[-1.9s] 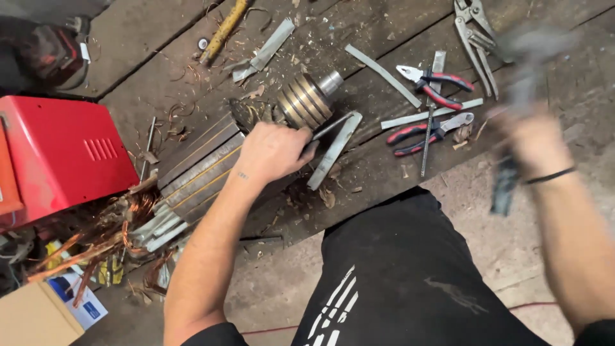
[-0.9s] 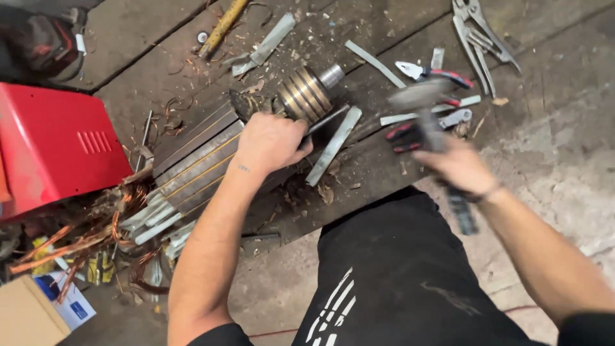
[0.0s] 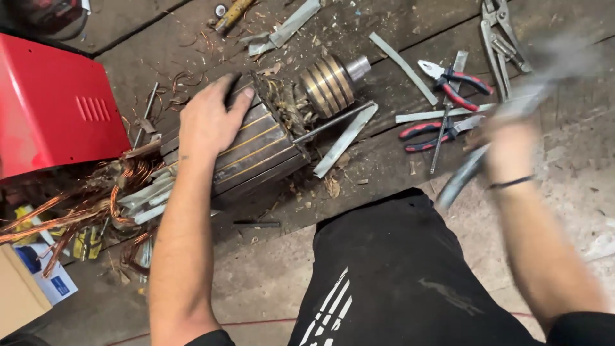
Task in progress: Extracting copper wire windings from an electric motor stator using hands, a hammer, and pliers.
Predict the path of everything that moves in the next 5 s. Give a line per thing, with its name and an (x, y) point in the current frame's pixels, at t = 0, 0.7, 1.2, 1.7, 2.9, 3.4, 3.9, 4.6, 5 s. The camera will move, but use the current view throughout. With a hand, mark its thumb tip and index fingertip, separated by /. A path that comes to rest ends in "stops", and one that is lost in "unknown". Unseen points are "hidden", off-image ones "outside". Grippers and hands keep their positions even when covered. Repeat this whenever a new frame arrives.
steel club hammer: (514, 115) (437, 161) (414, 159) (405, 155) (405, 169) (394, 158) (388, 159) (427, 167) (384, 158)
left hand: (249, 90)/(234, 75) (241, 90)/(233, 79) (241, 92)/(232, 85) (238, 91)/(233, 86) (234, 87)/(227, 91) (234, 89)/(228, 89) (233, 90)/(229, 93) (231, 88)/(228, 94) (232, 88)/(225, 97)
right hand: (488, 128)/(488, 128) (423, 169)/(433, 166) (395, 174)/(406, 163) (407, 163)/(405, 158) (393, 174)/(403, 167) (378, 170)/(386, 159) (390, 166)/(392, 163) (409, 168)/(420, 165) (389, 166)/(390, 159)

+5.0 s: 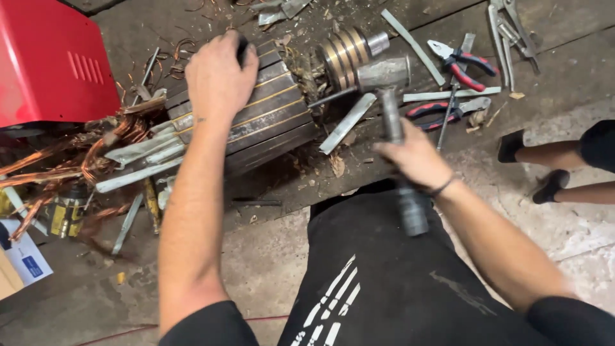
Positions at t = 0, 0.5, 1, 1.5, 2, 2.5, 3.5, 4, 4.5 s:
steel club hammer: (396, 135) (459, 127) (504, 109) (558, 112) (563, 113) (507, 135) hidden hidden hidden
left hand: (251, 48)/(240, 59) (250, 50)/(240, 64) (248, 50)/(240, 62) (250, 50)/(242, 62) (250, 48)/(242, 62) (249, 50)/(240, 60) (158, 149)/(151, 134) (145, 180)/(112, 174) (134, 196)/(120, 202)
right hand: (401, 142)/(402, 136) (446, 131)/(451, 133) (465, 111)/(471, 120) (531, 99)/(542, 108) (527, 111)/(530, 116) (479, 140)/(491, 138) unknown

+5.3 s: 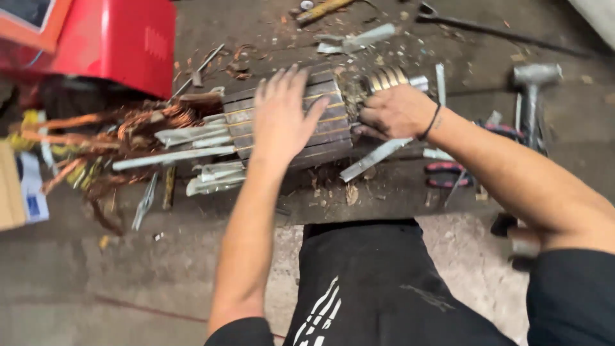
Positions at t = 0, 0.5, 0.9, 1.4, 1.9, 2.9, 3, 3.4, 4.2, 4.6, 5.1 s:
thin steel punch rod: (357, 124) (552, 95) (473, 62) stops
copper wire bundle: hidden hidden hidden (91, 188) (84, 188) (95, 327) (95, 336) (156, 269) (428, 329) outside hidden
left hand: (322, 100)/(300, 78) (318, 91)/(296, 77) (312, 89)/(297, 79) (147, 182)/(131, 166) (162, 184)/(131, 174) unknown
right hand: (358, 133)/(377, 124) (561, 99)/(568, 100) (504, 88)/(503, 85) (245, 132)/(250, 116) (215, 113)/(237, 92) (176, 174)/(198, 160) (158, 196)/(188, 173) (173, 211)/(179, 180) outside outside (383, 230)/(381, 228)

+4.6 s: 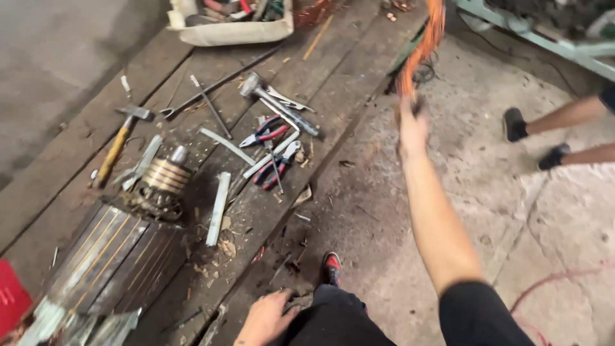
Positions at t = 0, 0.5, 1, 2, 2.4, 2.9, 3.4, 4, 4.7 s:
slotted motor rotor with brass rings: (120, 259) (120, 259) (120, 259) (120, 259) (116, 260) (122, 256) (143, 260) (140, 256) (130, 258)
left hand: (298, 308)/(292, 295) outside outside outside outside outside outside outside outside
right hand: (408, 96)/(413, 92) (284, 255)/(285, 255) (155, 274)/(152, 267) outside outside outside outside outside outside

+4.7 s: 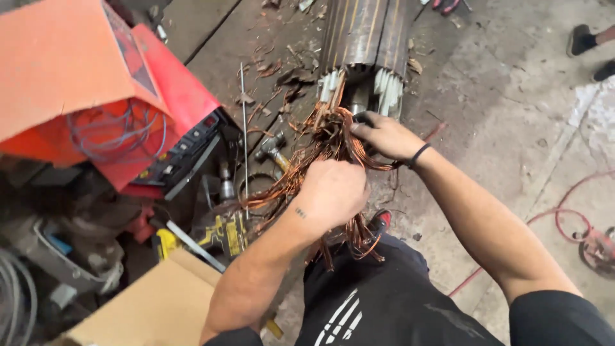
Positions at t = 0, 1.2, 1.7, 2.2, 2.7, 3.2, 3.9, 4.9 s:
slotted motor rotor with brass rings: (367, 38) (385, 64) (383, 64) (381, 64) (379, 65) (381, 58) (373, 62) (350, 41)
long curved copper wire bundle: (370, 161) (382, 139) (375, 147) (367, 151) (368, 153) (365, 137) (388, 205) (532, 223)
tangled copper windings: (322, 163) (336, 171) stops
left hand: (363, 184)/(356, 188) (389, 55)/(377, 27) unknown
right hand: (353, 123)/(357, 119) (379, 146)/(373, 123) (373, 157)/(371, 132) (363, 162)/(360, 136) (367, 164)/(368, 138) (365, 172)/(362, 141) (403, 232)/(402, 203) (541, 234)/(537, 224)

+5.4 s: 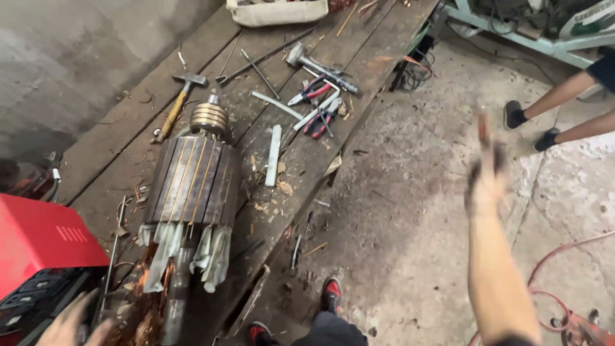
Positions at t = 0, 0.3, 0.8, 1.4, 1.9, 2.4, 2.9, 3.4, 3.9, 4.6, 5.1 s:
long curved copper wire bundle: (484, 139) (388, 18) hidden hidden hidden hidden hidden hidden hidden hidden hidden
tangled copper windings: (142, 312) (142, 312) (142, 312) (138, 335) (130, 335) outside (124, 337) outside outside outside outside
right hand: (492, 153)/(491, 139) (388, 72)/(392, 60) (252, 315)/(256, 305) outside outside outside outside (228, 315)/(236, 311) (248, 285)/(254, 275) (323, 245)/(321, 241) (296, 317)/(294, 304)

